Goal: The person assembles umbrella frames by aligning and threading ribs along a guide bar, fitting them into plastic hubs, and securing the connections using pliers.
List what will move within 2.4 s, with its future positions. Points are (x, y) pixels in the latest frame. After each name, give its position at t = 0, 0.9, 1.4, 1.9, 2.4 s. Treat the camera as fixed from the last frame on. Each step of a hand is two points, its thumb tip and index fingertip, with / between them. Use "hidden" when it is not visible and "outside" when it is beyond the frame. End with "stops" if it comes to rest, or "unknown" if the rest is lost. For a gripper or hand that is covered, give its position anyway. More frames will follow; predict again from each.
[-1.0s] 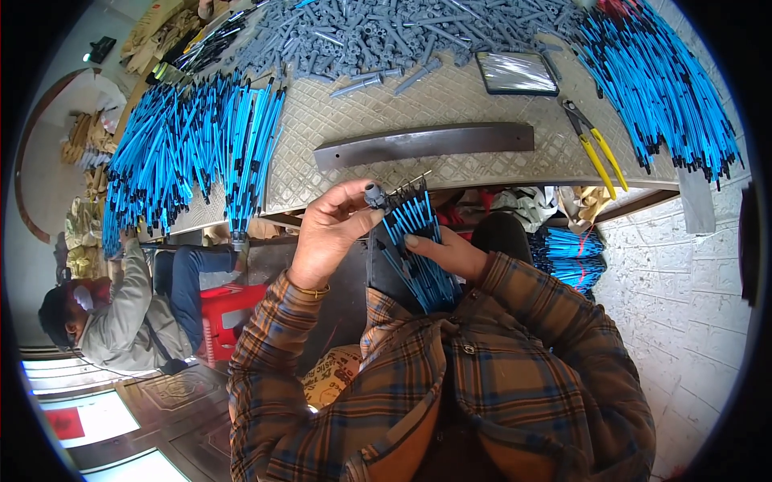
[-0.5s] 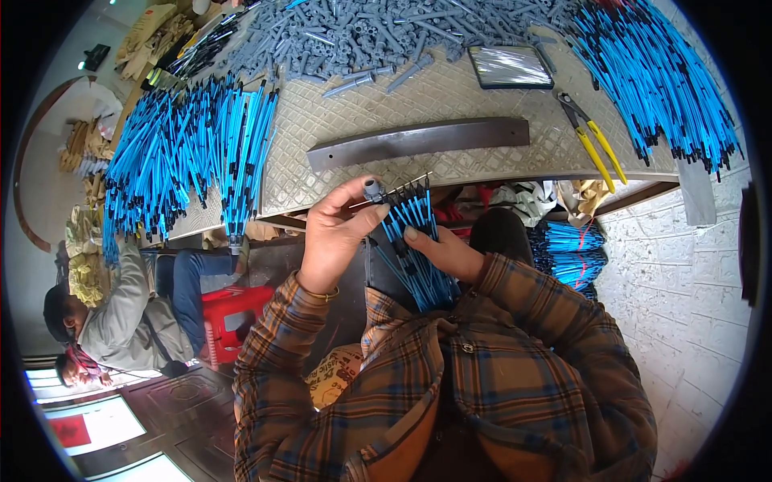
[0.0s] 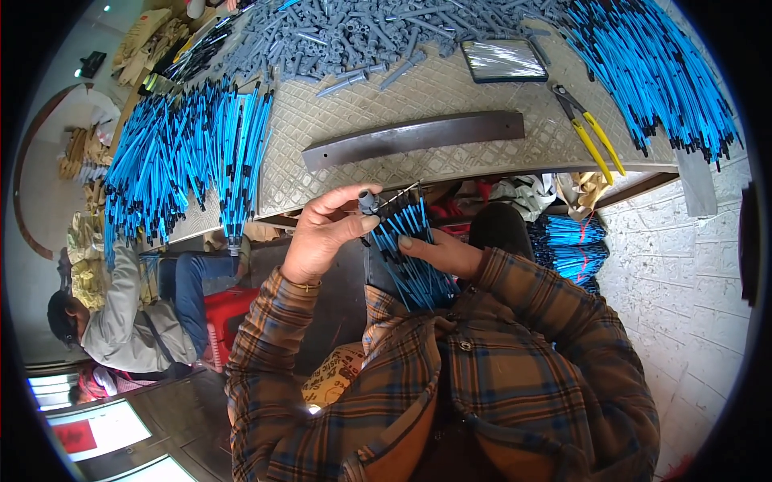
gray plastic hub: (367, 201) (365, 192) (364, 199) (372, 198) (376, 184)
left hand: (370, 223)/(372, 190) (377, 208)/(375, 188) (371, 216)/(375, 189) (380, 223)/(385, 196) (386, 204)/(394, 182)
right hand: (399, 238)/(392, 253) (394, 239)/(397, 241) (408, 236)/(395, 233) (407, 240)/(400, 235) (416, 235)/(405, 225)

